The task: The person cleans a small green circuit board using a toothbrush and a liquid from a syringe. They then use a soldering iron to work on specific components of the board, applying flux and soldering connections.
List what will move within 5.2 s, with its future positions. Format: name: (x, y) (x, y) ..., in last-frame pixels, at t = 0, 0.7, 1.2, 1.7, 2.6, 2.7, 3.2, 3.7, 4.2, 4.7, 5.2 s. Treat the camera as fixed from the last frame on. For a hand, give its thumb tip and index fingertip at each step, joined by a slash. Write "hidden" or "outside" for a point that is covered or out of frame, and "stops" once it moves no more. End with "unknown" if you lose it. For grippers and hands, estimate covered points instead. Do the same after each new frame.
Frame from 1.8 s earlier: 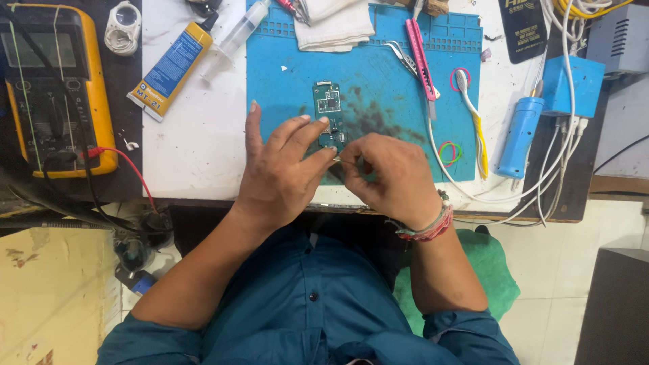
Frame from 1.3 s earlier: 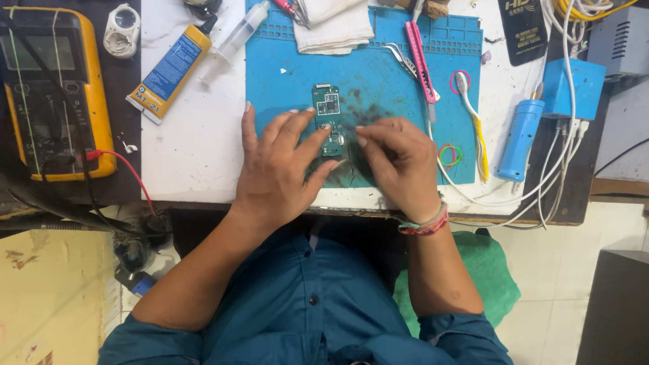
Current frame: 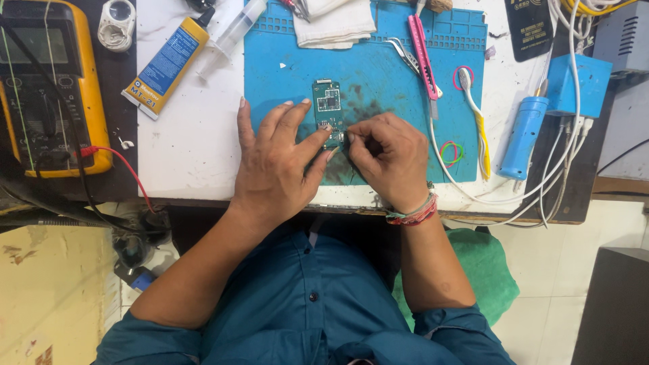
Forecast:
small thin metal blade: (345, 134) (360, 114) (334, 145) (342, 143) (336, 143) stops
left hand: (330, 156)/(327, 130) (346, 160)/(308, 109) (328, 155)/(331, 144) (321, 162)/(316, 145) (325, 166)/(323, 152) stops
right hand: (354, 137)/(354, 132) (365, 123)/(366, 114) (342, 154)/(338, 145) (350, 145)/(354, 145) (346, 149)/(346, 145) stops

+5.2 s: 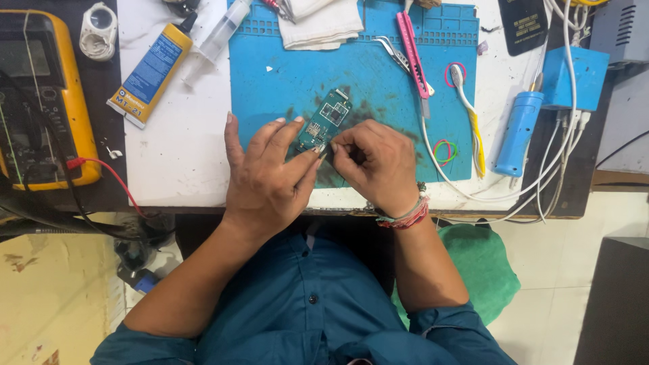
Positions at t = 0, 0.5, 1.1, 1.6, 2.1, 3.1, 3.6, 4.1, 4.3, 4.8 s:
clear plastic syringe: (218, 39) (218, 39) (218, 39) (218, 39) (218, 39) (218, 39) (219, 39) (291, 118) stops
small thin metal blade: (329, 142) (327, 142) (327, 142) (327, 142) (328, 141) (350, 118) stops
left hand: (318, 163)/(315, 150) (316, 165)/(313, 152) (317, 164)/(312, 153) (316, 166)/(313, 153) (317, 164)/(313, 153) (317, 167)/(315, 151) (225, 49)/(205, 39) (290, 126)/(288, 105) (293, 129)/(292, 108) (294, 130)/(294, 110)
right hand: (337, 148)/(340, 145) (337, 148)/(339, 144) (337, 147)/(338, 144) (338, 147)/(339, 143) (337, 146)/(338, 143) (354, 124)/(357, 123) (363, 125)/(365, 114) (365, 122)/(372, 114) (364, 122)/(370, 116) (360, 122)/(365, 117)

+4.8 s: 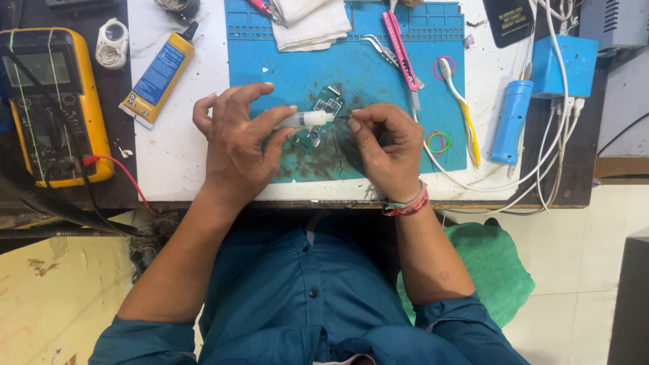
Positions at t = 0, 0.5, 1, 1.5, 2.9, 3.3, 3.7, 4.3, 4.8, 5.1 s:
small green circuit board: (319, 116) (319, 116) (319, 116) (308, 117) stops
clear plastic syringe: (291, 121) (291, 122) (248, 95) stops
small thin metal blade: (344, 118) (342, 120) (340, 118) (322, 132) (321, 134) (322, 133) (324, 132) (322, 139) stops
left hand: (292, 131)/(291, 113) (292, 133)/(290, 114) (264, 116)/(250, 91) (308, 157)/(299, 140) stops
right hand: (354, 122)/(358, 116) (352, 125)/(356, 118) (349, 124)/(351, 117) (337, 139)/(333, 131) (336, 142)/(334, 137) (336, 141)/(334, 136) (339, 140)/(337, 135) (336, 146)/(335, 141) stops

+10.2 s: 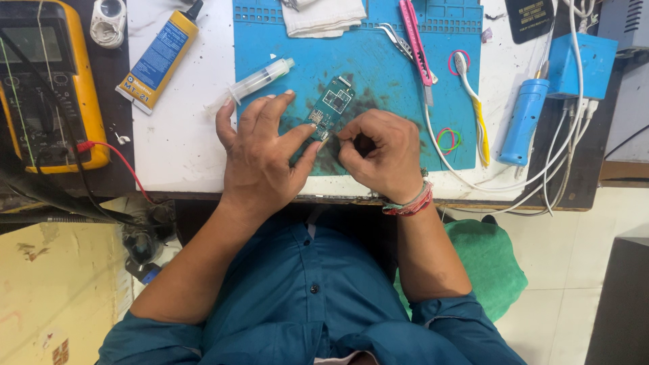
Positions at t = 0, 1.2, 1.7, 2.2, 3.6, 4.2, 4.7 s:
small thin metal blade: (334, 133) (360, 89) (357, 93) (366, 98) (371, 102) stops
right hand: (347, 139)/(347, 137) (371, 99)/(381, 104) (370, 102)/(378, 106) (373, 115)/(388, 107) (354, 167)/(362, 165) stops

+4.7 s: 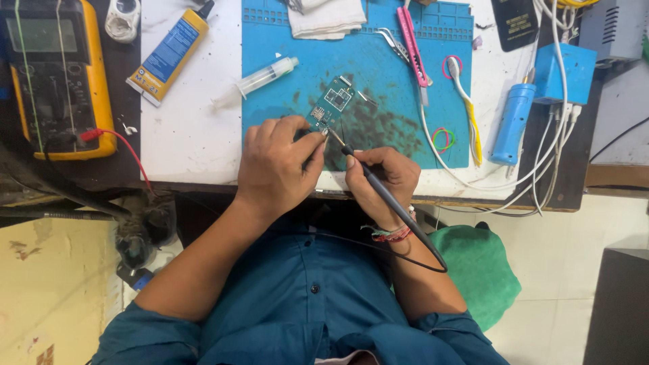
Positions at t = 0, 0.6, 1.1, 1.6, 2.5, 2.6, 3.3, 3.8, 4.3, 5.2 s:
clear plastic syringe: (259, 80) (259, 80) (259, 80) (259, 80) (259, 80) (259, 80) (259, 80) (269, 75) (223, 42) (223, 42)
left hand: (321, 151)/(321, 138) (321, 148)/(321, 133) (323, 148)/(325, 133) (324, 147)/(321, 131) (318, 143)/(313, 119) (317, 142)/(314, 118) (319, 141)/(317, 123) (299, 120)/(289, 89) (273, 90)/(265, 56) (313, 141)/(311, 119)

